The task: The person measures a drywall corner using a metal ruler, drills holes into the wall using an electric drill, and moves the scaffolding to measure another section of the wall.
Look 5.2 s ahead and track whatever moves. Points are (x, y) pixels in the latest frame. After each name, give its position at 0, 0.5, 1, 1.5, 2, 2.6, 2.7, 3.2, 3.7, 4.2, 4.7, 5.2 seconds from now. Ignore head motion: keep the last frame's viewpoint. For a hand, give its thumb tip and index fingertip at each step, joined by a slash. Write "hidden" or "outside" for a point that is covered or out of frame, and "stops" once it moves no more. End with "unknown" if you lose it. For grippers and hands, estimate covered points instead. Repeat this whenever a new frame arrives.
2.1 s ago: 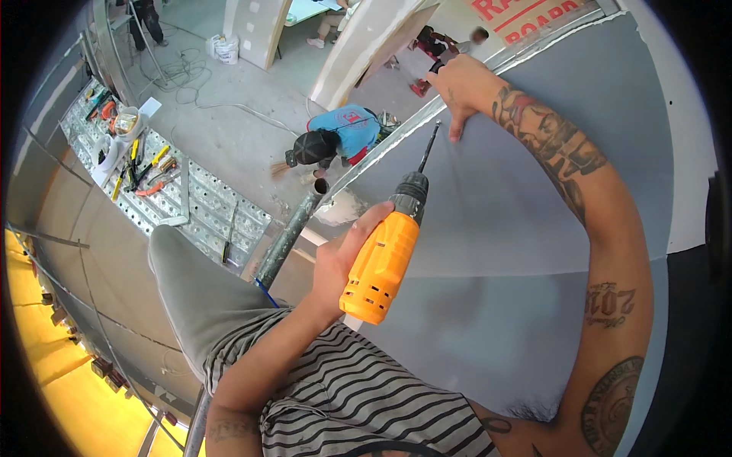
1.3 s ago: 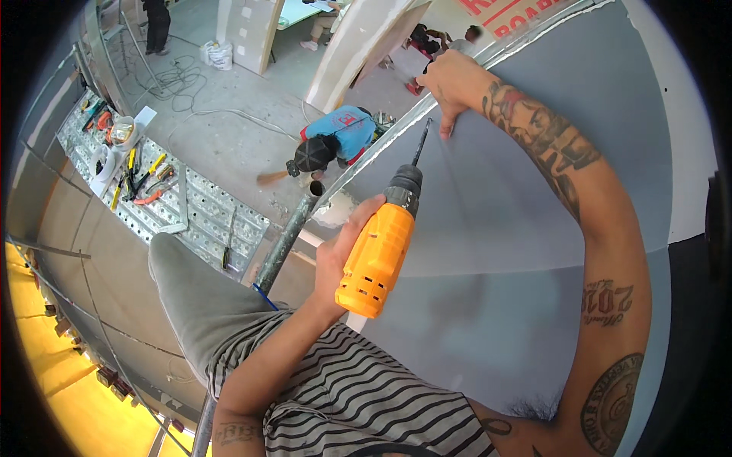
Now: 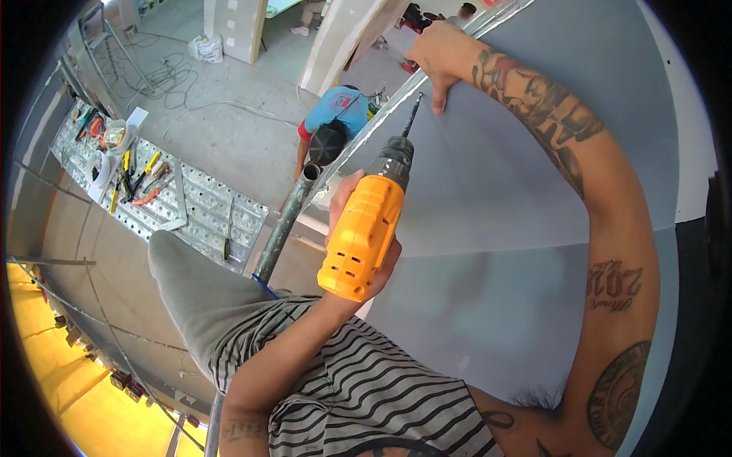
orange cordless drill: (367, 224) (362, 227) (359, 224) (356, 225) (354, 226) (215, 290) (203, 303) (160, 331) (209, 287) (199, 281) (186, 280) (177, 281)
left hand: (386, 232)/(369, 181) (391, 245)/(369, 199) (397, 227)/(401, 221) (398, 228)/(401, 220) (394, 224)/(396, 210) (251, 297)/(241, 265) (237, 306)/(224, 273) (197, 352)/(176, 304) (247, 306)/(185, 260) (222, 308)/(190, 261) (205, 296)/(200, 274) (193, 301)/(190, 278)
right hand: (443, 103)/(428, 57) (444, 105)/(429, 58) (444, 103)/(432, 60) (442, 108)/(428, 60) (442, 105)/(425, 56) (374, 75)/(384, 64) (331, 122)/(341, 120) (243, 239)/(261, 233) (245, 233)/(259, 230) (254, 225)/(262, 227) (258, 236)/(268, 235) (262, 222)/(273, 222)

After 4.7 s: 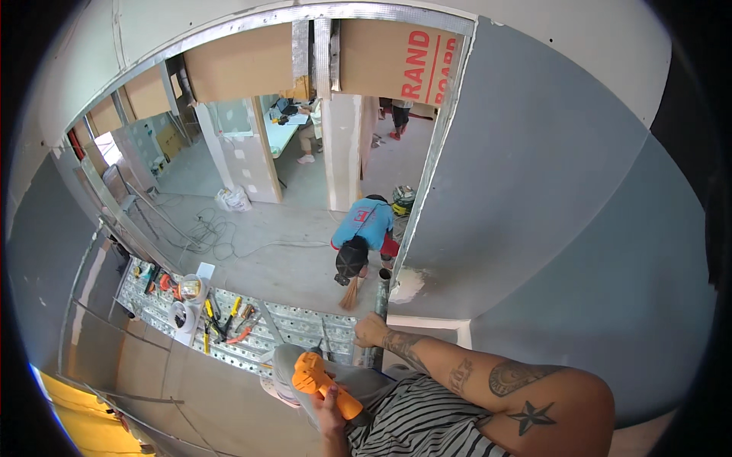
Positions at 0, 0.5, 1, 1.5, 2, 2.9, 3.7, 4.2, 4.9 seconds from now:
orange cordless drill: (315, 377) (305, 381) (297, 325) (306, 340) (290, 343) stops
left hand: (334, 384)/(323, 372) (323, 392)/(313, 379) (312, 329)/(282, 319) (310, 346)/(288, 343) (299, 343)/(277, 350) (396, 354)/(378, 346) outside outside outside
right hand: (357, 336)/(365, 333) (357, 325)/(366, 322) (358, 313)/(363, 314) (362, 314)/(367, 314) (361, 322)/(366, 320) (370, 336)/(379, 329) (390, 337)/(404, 329) (368, 376)/(382, 367) (364, 375)/(368, 370)

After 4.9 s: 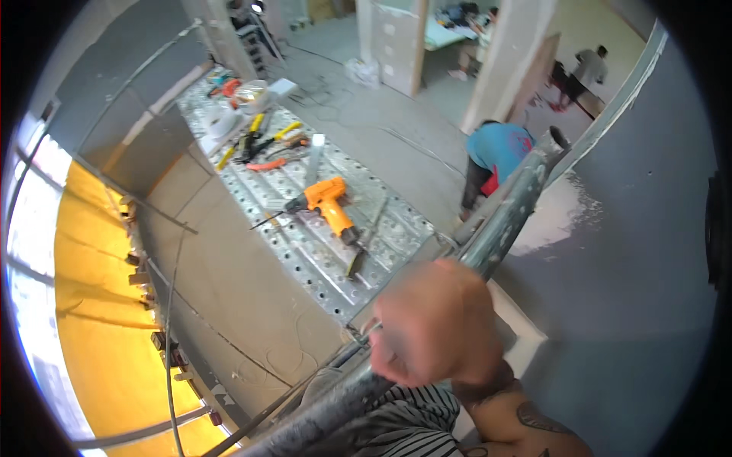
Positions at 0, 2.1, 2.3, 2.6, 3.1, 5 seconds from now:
right hand: (388, 326)/(407, 320) (381, 381)/(376, 381) (337, 386)/(335, 385) (249, 390)/(255, 392) (227, 416)/(227, 414) (84, 282)/(83, 279)

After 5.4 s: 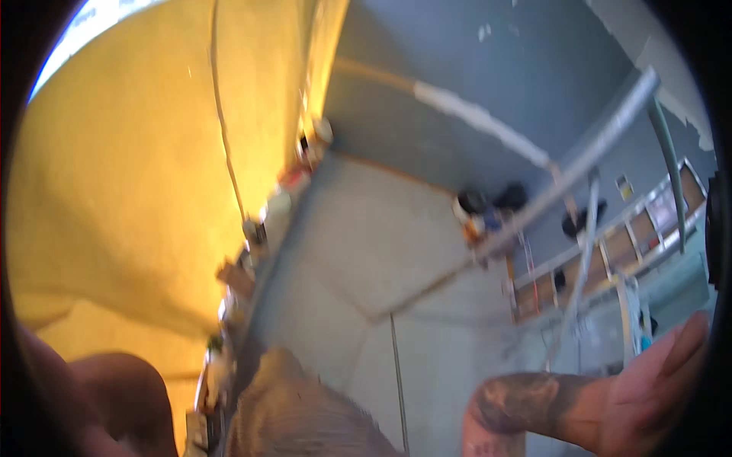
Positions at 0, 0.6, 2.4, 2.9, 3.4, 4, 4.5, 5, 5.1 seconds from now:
metal scaffolding with plank: (578, 263) (578, 263) (578, 263) (578, 263) (577, 385) (578, 377) (575, 368) (574, 359) (573, 357)
right hand: (653, 382)/(663, 357) (614, 29)/(612, 25) (573, 102)/(576, 115) (414, 284)/(416, 296) (425, 269)/(435, 286) (421, 250)/(424, 266) (414, 233)/(419, 248) (407, 217)/(408, 235) (403, 214)/(405, 231)

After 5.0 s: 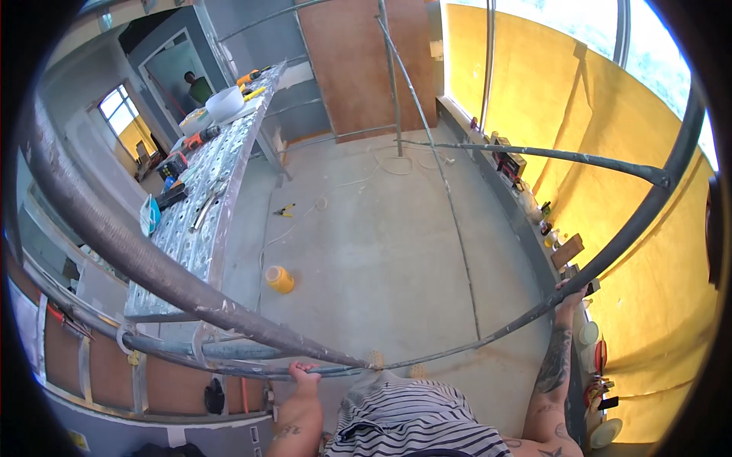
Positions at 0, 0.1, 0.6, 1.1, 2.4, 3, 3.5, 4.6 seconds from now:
metal scaffolding with plank: (341, 223) (343, 224) (408, 281) (360, 223) (394, 192) (326, 197) stops
left hand: (296, 357)/(297, 364) (297, 359)/(298, 366) (293, 356)/(293, 365) (297, 365)/(299, 372) (387, 446)/(386, 449) (559, 339)/(554, 339) (529, 294)/(522, 301) (458, 189)/(458, 194)
right hand: (587, 276)/(575, 271) (588, 281)/(577, 276) (589, 280)/(575, 276) (593, 289)/(581, 289) (571, 288)/(559, 289) (694, 252)/(684, 247) (584, 273)/(580, 281) (509, 52)/(506, 54)

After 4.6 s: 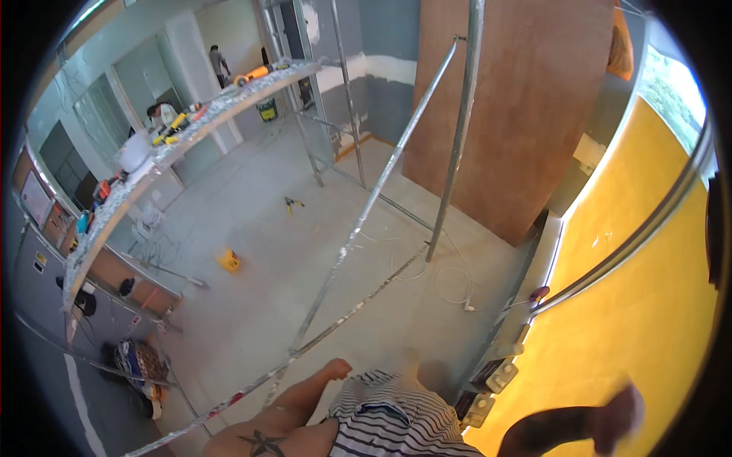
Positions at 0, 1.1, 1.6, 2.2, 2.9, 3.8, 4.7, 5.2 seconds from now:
L-shaped metal ruler: hidden hidden hidden hidden hidden (201, 125) (196, 97) (253, 38)
left hand: (351, 371)/(348, 373) (429, 270)/(435, 273) (450, 222)/(452, 229) (413, 179)/(412, 183) (304, 32)/(303, 35) (209, 125)/(201, 132) (201, 103)/(196, 107) (251, 38)/(244, 39)

